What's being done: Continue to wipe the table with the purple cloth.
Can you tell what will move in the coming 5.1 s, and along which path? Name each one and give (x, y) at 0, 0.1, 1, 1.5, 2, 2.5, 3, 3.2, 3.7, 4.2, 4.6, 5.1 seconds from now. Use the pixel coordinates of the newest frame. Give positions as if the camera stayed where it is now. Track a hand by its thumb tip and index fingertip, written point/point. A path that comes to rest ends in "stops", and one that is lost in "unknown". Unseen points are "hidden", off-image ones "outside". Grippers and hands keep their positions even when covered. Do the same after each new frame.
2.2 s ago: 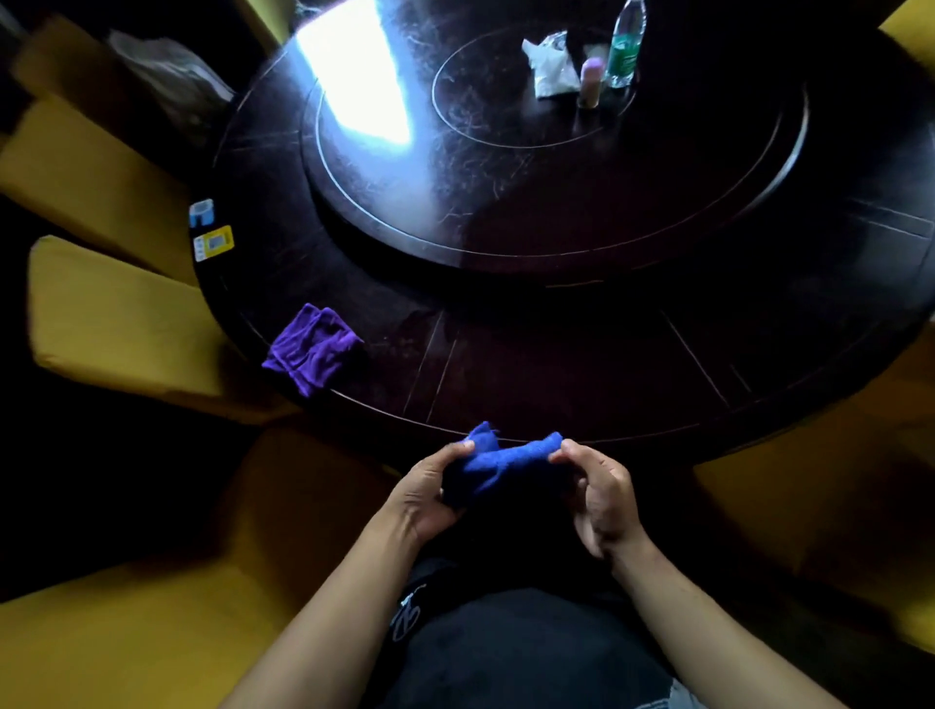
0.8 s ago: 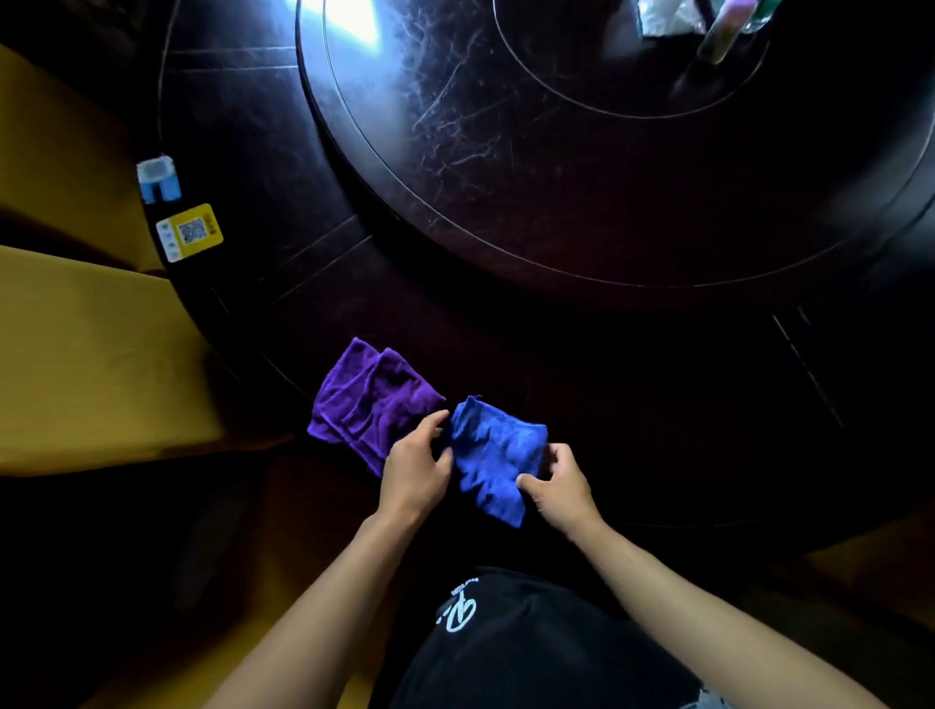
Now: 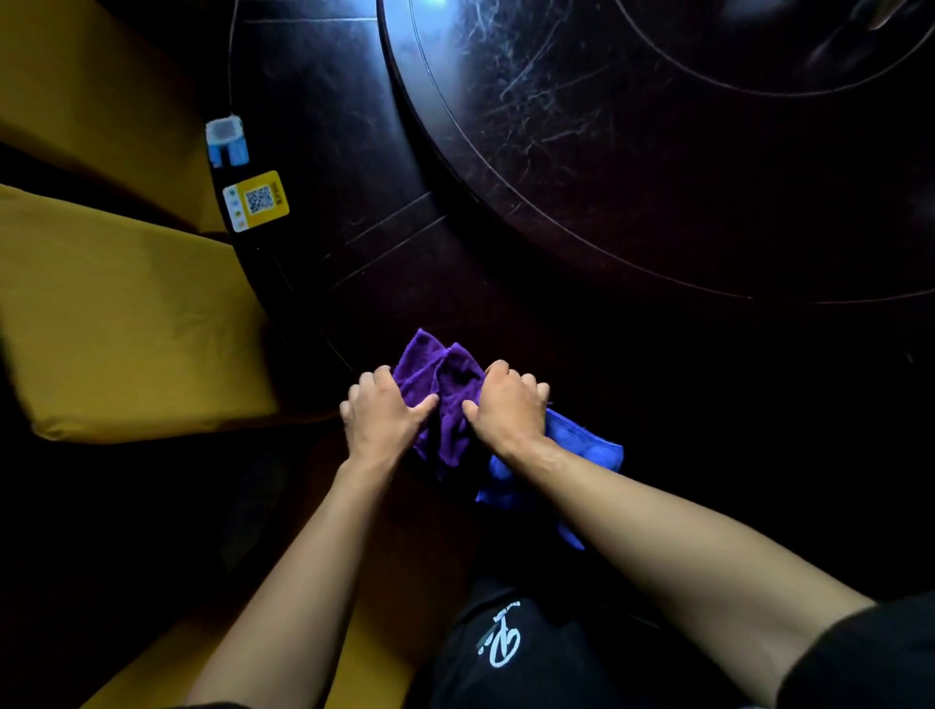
purple cloth: (441, 392) (444, 390) (593, 374) (592, 379) (610, 373) (721, 425) (673, 467) (741, 443) (809, 497) (804, 551) outside outside
left hand: (434, 395)/(388, 378) (430, 395)/(406, 388) (531, 338)/(534, 309) (544, 338)/(531, 301) (539, 337)/(529, 301) (538, 337)/(529, 302) (534, 328)/(528, 300) (583, 348)/(590, 325) (713, 405)/(720, 373) (791, 420)/(790, 384) stops
right hand: (467, 398)/(494, 382) (469, 395)/(487, 387) (590, 373)/(613, 349) (604, 353)/(615, 349) (617, 349)/(631, 352) (743, 411)/(758, 416) (703, 452)/(715, 455) (740, 437)/(754, 443) (829, 491)/(840, 497) (835, 544)/(846, 552) outside outside

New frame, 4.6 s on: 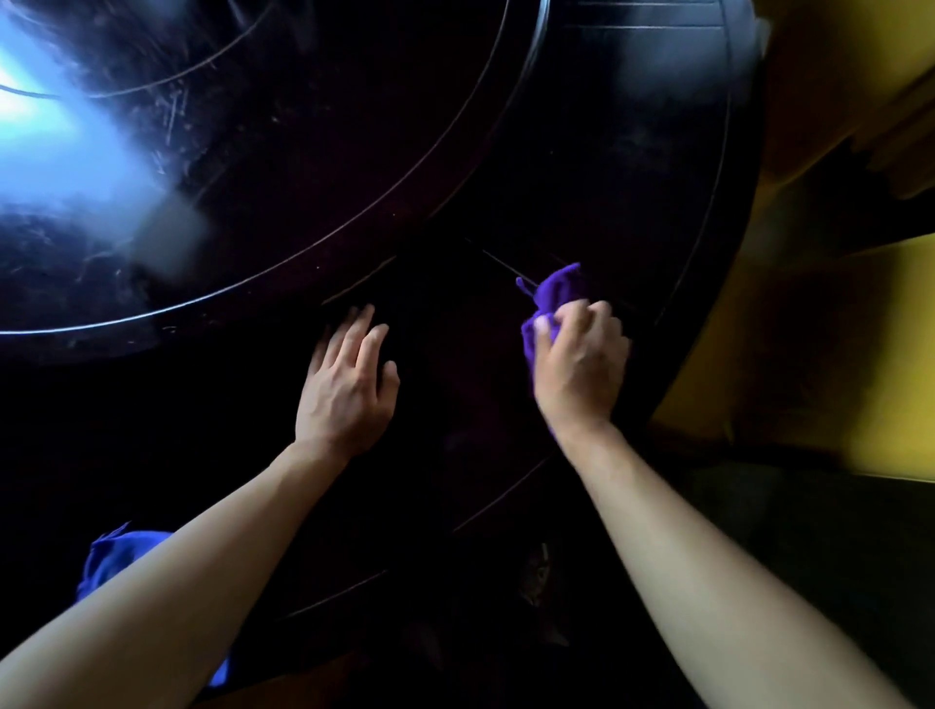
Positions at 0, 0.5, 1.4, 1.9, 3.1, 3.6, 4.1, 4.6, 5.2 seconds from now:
purple cloth: (552, 314) (551, 264) (457, 265) (291, 400) (166, 279) (287, 144) (37, 317) (12, 316) (46, 253)
left hand: (389, 365)/(377, 328) (387, 365)/(377, 328) (207, 402)/(201, 382) (191, 408)/(176, 395) (63, 283)/(25, 251) (31, 286)/(2, 250) (3, 293)/outside outside outside
right hand: (535, 330)/(553, 336) (564, 236)/(583, 236) (439, 263)/(452, 265) (275, 402)/(294, 401) (157, 286)/(175, 278) (283, 104)/(292, 91) (40, 339)/(41, 333) (26, 340)/(33, 338) (48, 282)/(63, 281)

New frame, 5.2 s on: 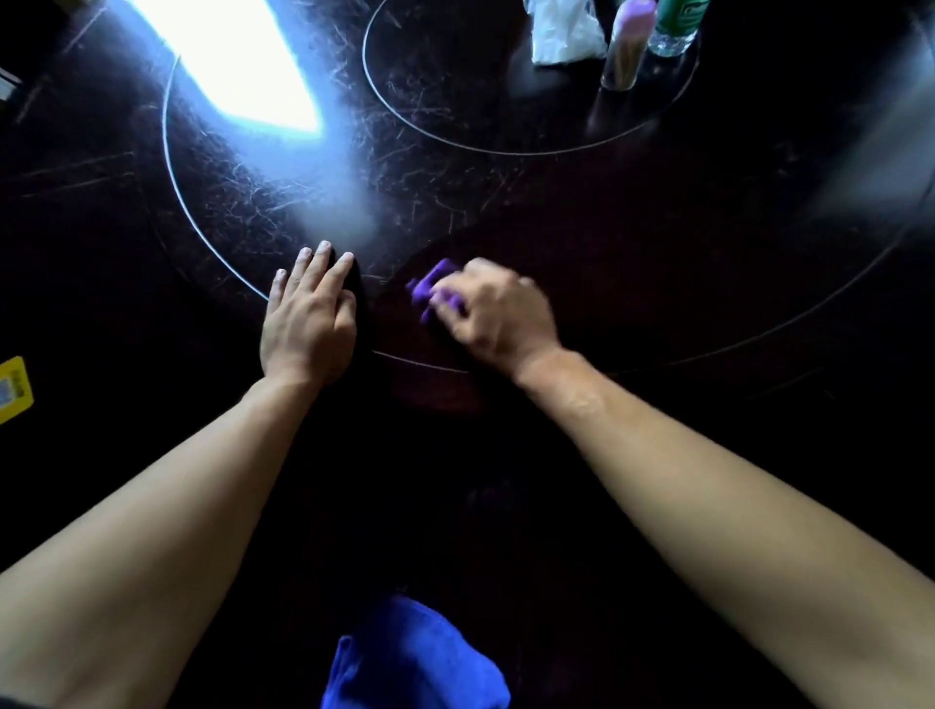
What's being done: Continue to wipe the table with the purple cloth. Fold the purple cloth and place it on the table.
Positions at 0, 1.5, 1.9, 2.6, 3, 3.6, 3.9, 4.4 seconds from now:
purple cloth: (443, 291) (611, 489) (641, 607) outside outside (141, 674) (187, 641) (174, 650)
left hand: (341, 295)/(342, 251) (432, 420)/(433, 411) (683, 673)/(655, 679) outside outside outside/(105, 668) outside/(143, 697) outside/(140, 685)
right hand: (436, 320)/(437, 317) (630, 448)/(624, 432) (660, 570)/(649, 557) outside (346, 693)/(333, 664) (199, 606)/(175, 591) (256, 594)/(279, 534) (293, 614)/(286, 580)

